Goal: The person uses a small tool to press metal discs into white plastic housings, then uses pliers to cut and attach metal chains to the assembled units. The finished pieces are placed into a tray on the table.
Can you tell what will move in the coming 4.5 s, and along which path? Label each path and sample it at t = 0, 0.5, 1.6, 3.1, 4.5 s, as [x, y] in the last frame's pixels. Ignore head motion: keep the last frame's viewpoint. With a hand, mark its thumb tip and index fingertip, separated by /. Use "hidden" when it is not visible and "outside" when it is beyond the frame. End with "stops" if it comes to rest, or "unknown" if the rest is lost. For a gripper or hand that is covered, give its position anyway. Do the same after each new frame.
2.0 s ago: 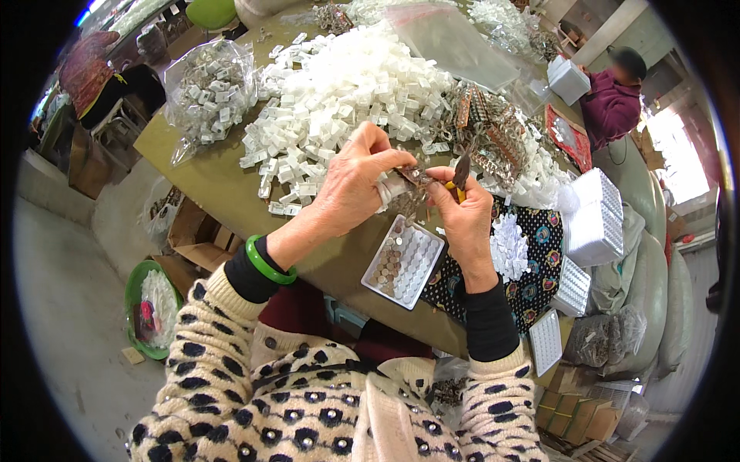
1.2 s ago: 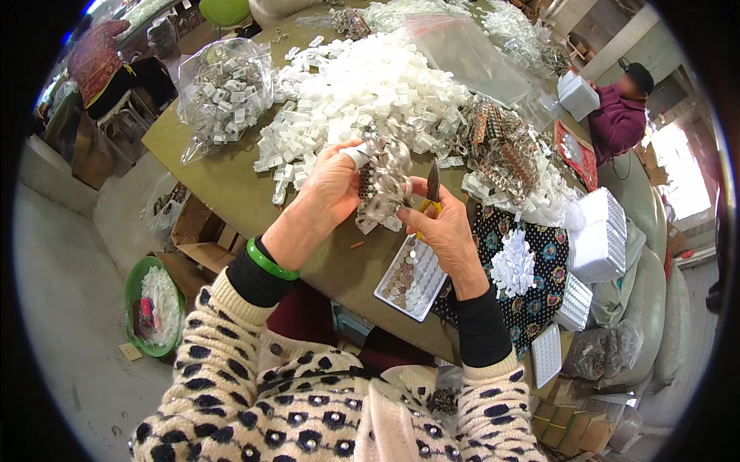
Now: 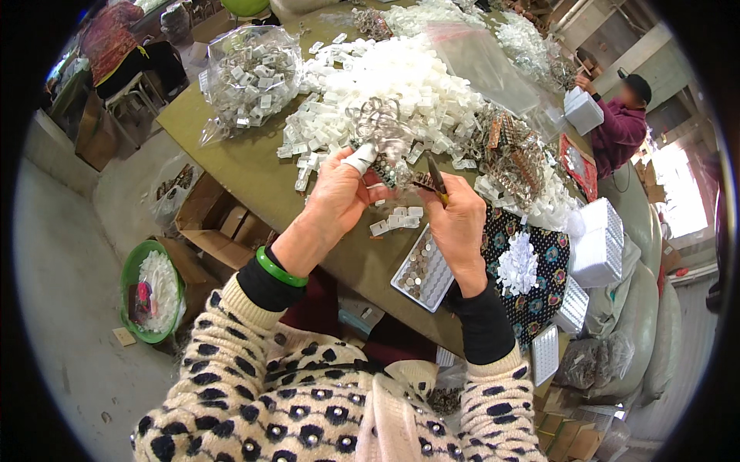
yellow-handled pliers: [438, 181] [459, 190] [468, 245] [516, 266] [490, 192]
green strip with metal key rings: [383, 152] [372, 164] [403, 207] [435, 228] [447, 188]
short copper-brown strip with key rings: [423, 182] [438, 186] [448, 233] hidden [497, 282]
left hand: [367, 143]/[377, 143] [364, 165]/[372, 158] [394, 205]/[396, 193] [429, 218]/[434, 201] [445, 185]/[442, 176]
right hand: [424, 192]/[431, 177] [439, 194]/[443, 185] [454, 245]/[465, 228] [498, 259]/[494, 246] [503, 209]/[503, 200]

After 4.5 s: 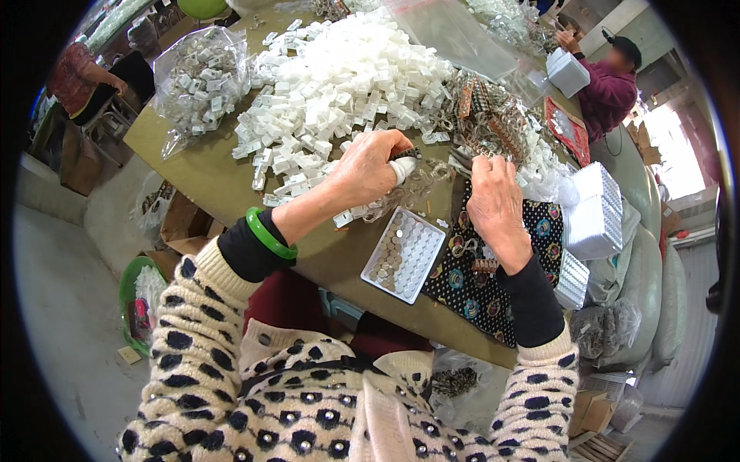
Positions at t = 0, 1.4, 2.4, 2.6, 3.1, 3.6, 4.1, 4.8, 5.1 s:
yellow-handled pliers: [466, 165] [453, 174] [450, 182] [450, 188] [449, 182] [460, 175] [451, 188] stops
green strip with metal key rings: [414, 166] [424, 170] [427, 171] [429, 169] [426, 175] [426, 172] stops
left hand: [411, 163]/[408, 153] [418, 168]/[423, 153] [420, 172]/[428, 157] [420, 167]/[427, 152] [421, 173]/[427, 159] [419, 174]/[426, 159] [418, 168]/[422, 151] [425, 172]/[434, 161] [422, 161]/[427, 147]
right hand: [482, 183]/[482, 173] [473, 190]/[471, 183] [468, 192]/[469, 187] [466, 196]/[466, 193] [467, 194]/[468, 192] [477, 192]/[477, 184] [466, 196]/[467, 193] stops

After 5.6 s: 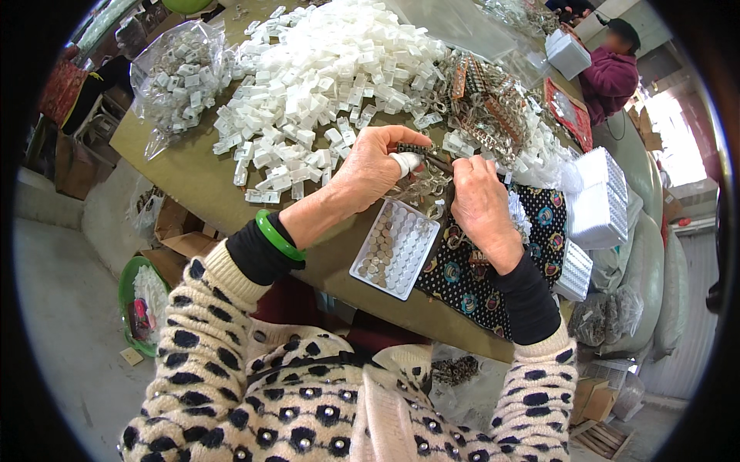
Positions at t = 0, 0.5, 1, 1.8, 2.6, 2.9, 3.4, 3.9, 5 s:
green strip with metal key rings: [420, 158] [419, 157] [422, 154] [420, 153] [422, 155] [420, 152] [420, 151] [423, 151] [407, 142]
left hand: [416, 160]/[429, 147] [421, 154]/[422, 142] [416, 150]/[408, 145] [412, 150]/[409, 148] [417, 156]/[414, 153] [414, 151]/[407, 145] [418, 151]/[419, 147] [412, 153]/[408, 143] [399, 137]/[401, 133]

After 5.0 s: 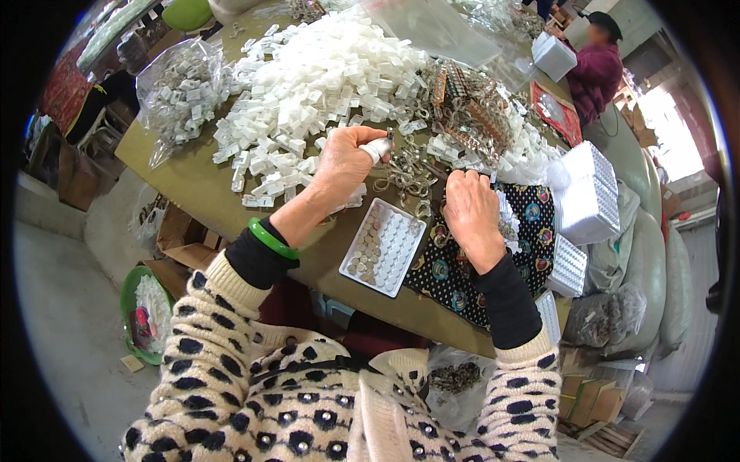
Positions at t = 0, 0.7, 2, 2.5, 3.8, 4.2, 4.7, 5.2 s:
yellow-handled pliers: [443, 173] [458, 223] [454, 164] [439, 174] [431, 155] [420, 160] stops
green strip with metal key rings: hidden [439, 80] [409, 166] [394, 169] [395, 151] stops
left hand: [385, 143]/[387, 139] [439, 100]/[428, 80] [393, 168]/[401, 152] [401, 171]/[402, 159] [396, 151]/[388, 143] [395, 152]/[383, 144] [392, 151]/[390, 138] [396, 153]/[393, 140]
right hand: [458, 194]/[460, 187] [473, 237]/[472, 233] [471, 183]/[469, 174] [460, 187]/[456, 180] [451, 172]/[449, 163] stops

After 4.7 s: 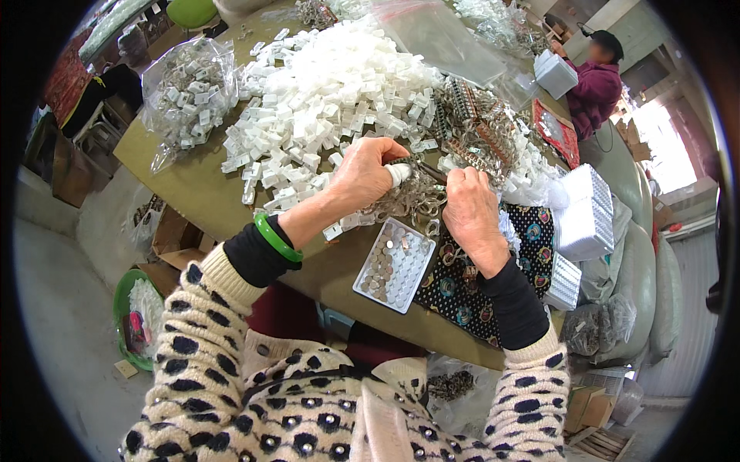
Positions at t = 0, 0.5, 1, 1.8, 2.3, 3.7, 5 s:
yellow-handled pliers: [439, 176] [436, 179] [455, 175] [454, 176] [452, 177] [436, 177] [447, 172]
left hand: [406, 170]/[403, 157] [410, 173]/[406, 159] [411, 170]/[411, 154] [407, 168]/[410, 154] [408, 166]/[413, 153] [411, 161]/[414, 145] [399, 168]/[416, 153]

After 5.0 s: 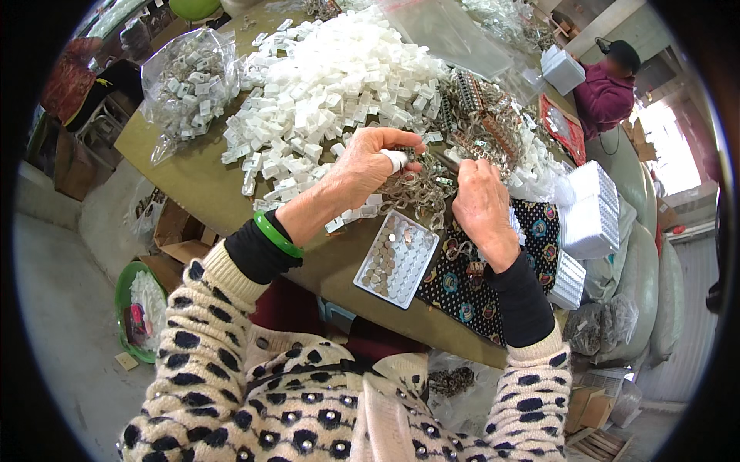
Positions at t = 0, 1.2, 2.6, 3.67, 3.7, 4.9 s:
yellow-handled pliers: [452, 165] [438, 172] [430, 170] [457, 211] [459, 217] [465, 263]
dark studded strip with metal key rings: hidden hidden hidden [454, 106] [454, 106] [453, 88]
left hand: [402, 160]/[420, 145] [407, 162]/[418, 143] [404, 157]/[411, 141] [428, 143]/[430, 141] [437, 141]/[439, 138] [447, 82]/[444, 66]
right hand: [468, 187]/[468, 177] [445, 188]/[449, 187] [444, 195]/[443, 184] [472, 226]/[474, 221] [474, 231]/[476, 226] [480, 273]/[476, 261]

